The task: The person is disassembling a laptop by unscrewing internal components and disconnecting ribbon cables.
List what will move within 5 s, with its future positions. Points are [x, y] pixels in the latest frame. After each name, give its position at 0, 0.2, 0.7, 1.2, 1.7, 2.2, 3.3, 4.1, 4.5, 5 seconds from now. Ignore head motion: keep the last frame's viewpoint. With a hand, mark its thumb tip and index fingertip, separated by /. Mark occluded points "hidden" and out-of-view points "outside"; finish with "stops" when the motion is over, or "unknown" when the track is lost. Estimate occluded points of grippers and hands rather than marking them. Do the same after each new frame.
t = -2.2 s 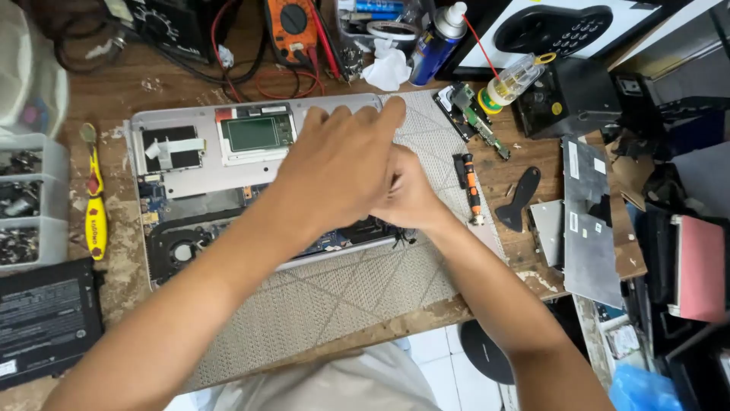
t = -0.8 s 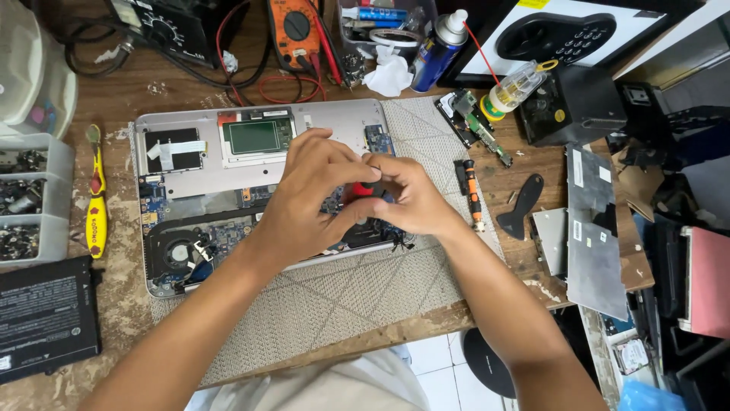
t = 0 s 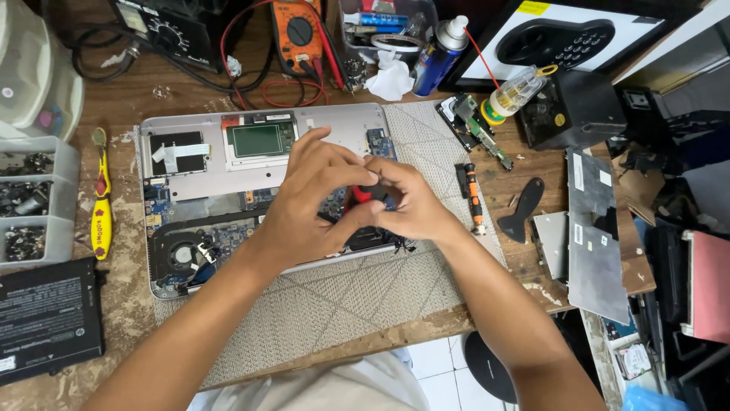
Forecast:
left hand: [379, 204]/[373, 181] [366, 199]/[375, 176] [346, 196]/[377, 175] [342, 193]/[374, 169] [342, 184]/[372, 168] [342, 182]/[378, 170] [377, 207]/[364, 181] [374, 197]/[377, 184] [373, 199]/[375, 182] [381, 208]/[374, 184]
right hand: [361, 212]/[357, 193] [365, 206]/[347, 194] [364, 209]/[348, 182] [355, 206]/[357, 180] [364, 192]/[348, 187] [362, 196]/[358, 193] [351, 206]/[353, 184] stops

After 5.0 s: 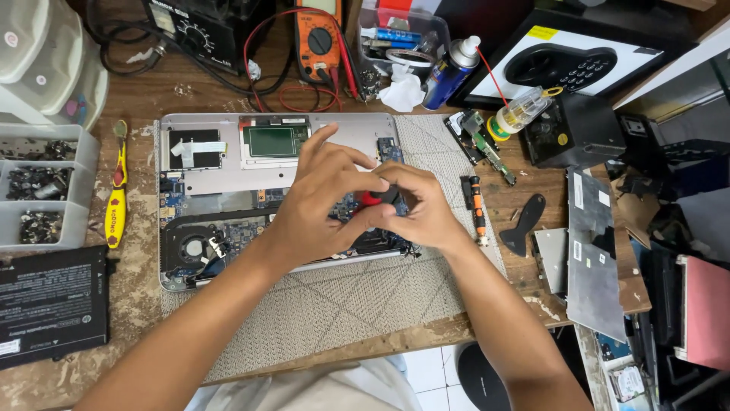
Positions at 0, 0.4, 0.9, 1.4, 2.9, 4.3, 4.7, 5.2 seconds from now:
red and black screwdriver: [370, 198] [378, 201] [390, 172] [402, 158] [395, 178] [385, 192] stops
left hand: [393, 211]/[389, 187] [394, 212]/[402, 188] [337, 202]/[347, 199] [345, 228]/[345, 223] [339, 236]/[345, 227] stops
right hand: [365, 213]/[366, 195] [374, 215]/[366, 190] [390, 184]/[425, 119] [401, 157]/[441, 103] [383, 189]/[429, 139] [371, 205]/[407, 165] [371, 209]/[401, 174] [376, 205]/[407, 169]

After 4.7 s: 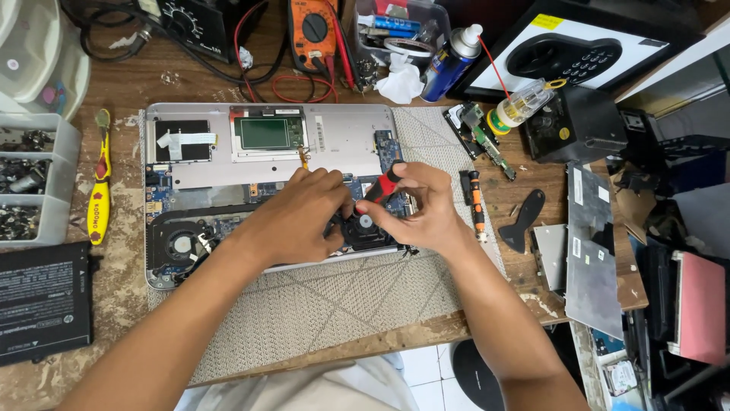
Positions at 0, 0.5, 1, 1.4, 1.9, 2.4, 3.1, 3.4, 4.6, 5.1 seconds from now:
red and black screwdriver: [380, 191] [381, 186] [379, 188] [365, 198] [363, 197] [365, 198] [381, 176] [391, 160] stops
left hand: [333, 232]/[344, 222] [334, 229]/[343, 222] [335, 228]/[342, 224] [334, 228]/[341, 226] [336, 228]/[341, 224] [338, 230]/[340, 227] [337, 227]/[342, 224] [341, 226]/[340, 227] [341, 219]/[347, 209] [342, 220]/[345, 209]
right hand: [369, 205]/[400, 168] [374, 201]/[407, 164] [371, 204]/[401, 165] [358, 217]/[371, 172] [357, 218]/[378, 180] [364, 213]/[376, 172] [375, 194]/[410, 136] [381, 178]/[419, 121] [378, 175]/[414, 112] [377, 173]/[413, 111]

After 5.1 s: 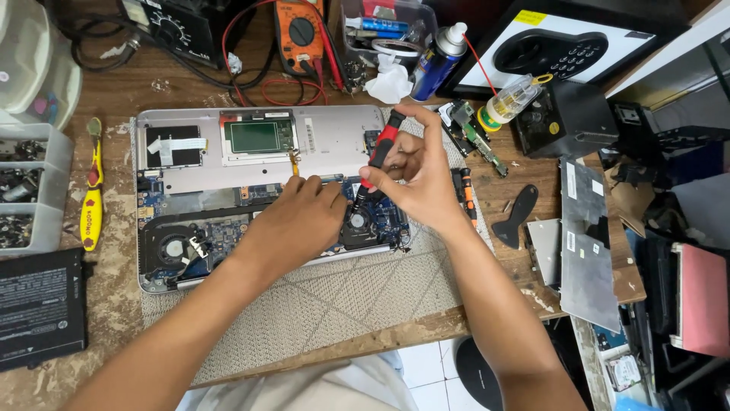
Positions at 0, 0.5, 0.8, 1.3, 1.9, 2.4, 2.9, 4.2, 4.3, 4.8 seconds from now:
red and black screwdriver: [378, 156] [390, 147] [414, 168] [407, 163] stops
left hand: [332, 219]/[335, 209] [338, 210]/[341, 201] [352, 206]/[347, 203] [360, 197]/[345, 177] [360, 190]/[336, 175] [364, 188]/[362, 183] [388, 212]/[398, 205] [421, 217]/[422, 213] [422, 218]/[424, 215] [418, 218]/[421, 210]
right hand: [365, 171]/[397, 109] [380, 159]/[405, 95] [405, 183]/[393, 137] [375, 197]/[365, 186] [367, 190]/[361, 189] [373, 190]/[365, 188] [412, 198]/[405, 194] [450, 233]/[444, 220] [442, 241]/[439, 227] [429, 232]/[428, 231]

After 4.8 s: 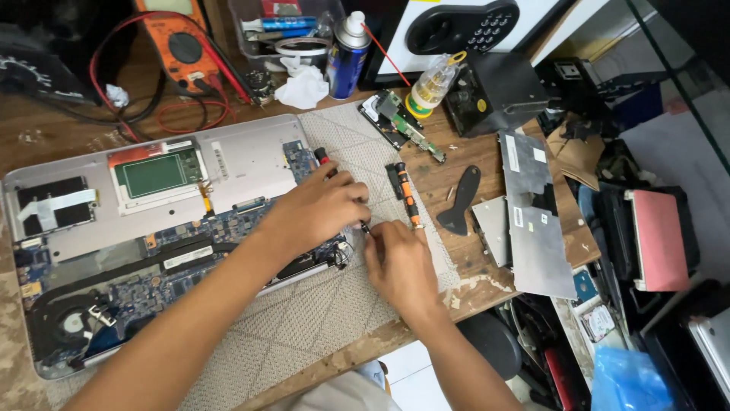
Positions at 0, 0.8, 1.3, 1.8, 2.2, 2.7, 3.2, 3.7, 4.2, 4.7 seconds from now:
red and black screwdriver: [328, 168] [328, 168] [328, 168] [328, 168] [328, 168] [328, 168] [328, 168] [361, 163] [299, 162] [299, 162]
orange and black screwdriver: [409, 201] [416, 226] [306, 211] [239, 206] [247, 208] [253, 214] [256, 218] [258, 220] [242, 215] [242, 226]
left hand: [356, 226]/[357, 217] [417, 215]/[435, 216] [301, 217]/[296, 206] [239, 211]/[237, 206] [246, 216]/[244, 210] [249, 219]/[247, 214] [251, 225]/[252, 217] [251, 226]/[254, 218] [247, 228]/[253, 218] [241, 229]/[237, 212]
right hand: [368, 238]/[368, 237] [431, 245]/[431, 246] [353, 229]/[357, 229] [270, 198]/[251, 188] [279, 211]/[266, 209] [278, 210]/[268, 200] [332, 190]/[340, 178] [360, 173]/[369, 166] [314, 183]/[314, 169] [284, 225]/[294, 209]

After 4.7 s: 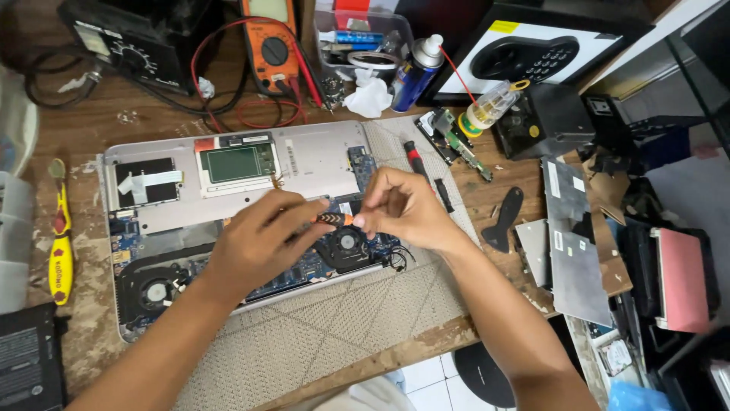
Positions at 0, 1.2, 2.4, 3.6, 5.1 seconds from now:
orange and black screwdriver: [330, 218] [389, 195] [375, 203] [370, 212] [364, 209]
left hand: [326, 221]/[330, 204] [359, 302]/[354, 221] [328, 275]/[333, 214] [331, 276]/[336, 226] [332, 275]/[323, 236]
right hand: [357, 223]/[368, 208] [379, 202]/[374, 193] [371, 212]/[395, 177] [363, 231]/[373, 200] [361, 231]/[370, 188]

